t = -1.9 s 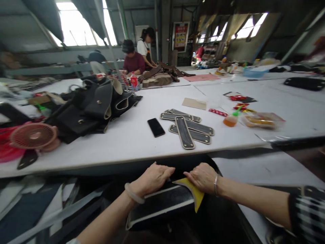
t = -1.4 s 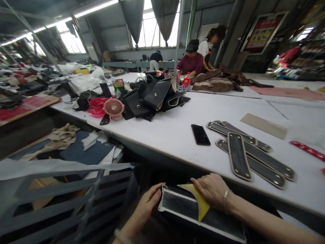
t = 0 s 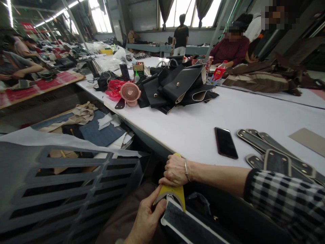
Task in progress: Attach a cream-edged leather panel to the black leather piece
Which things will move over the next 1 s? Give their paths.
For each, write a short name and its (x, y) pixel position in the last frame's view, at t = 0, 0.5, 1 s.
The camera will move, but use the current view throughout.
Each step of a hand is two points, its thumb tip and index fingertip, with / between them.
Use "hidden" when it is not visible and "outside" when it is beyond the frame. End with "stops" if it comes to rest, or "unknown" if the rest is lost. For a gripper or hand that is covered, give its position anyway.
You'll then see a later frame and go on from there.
yellow scraper tool: (175, 188) (178, 197) (186, 209)
black leather bag piece: (196, 228) (207, 239) outside
left hand: (164, 200)/(163, 183) (167, 204)/(169, 190) (167, 190)/(177, 192)
right hand: (160, 182)/(171, 178) (165, 186)/(177, 186) (173, 191)/(186, 196)

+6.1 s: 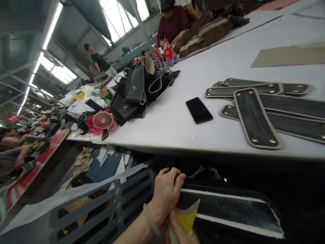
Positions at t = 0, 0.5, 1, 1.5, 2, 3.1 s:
yellow scraper tool: (178, 228) (182, 231) (176, 139) stops
black leather bag piece: (229, 211) (211, 211) (211, 213) (203, 212) (200, 208) (210, 212)
left hand: (183, 174)/(183, 179) (150, 186)/(163, 177) (160, 198)/(165, 183) (160, 192)/(168, 180) (163, 187)/(169, 179) (159, 189)/(168, 179)

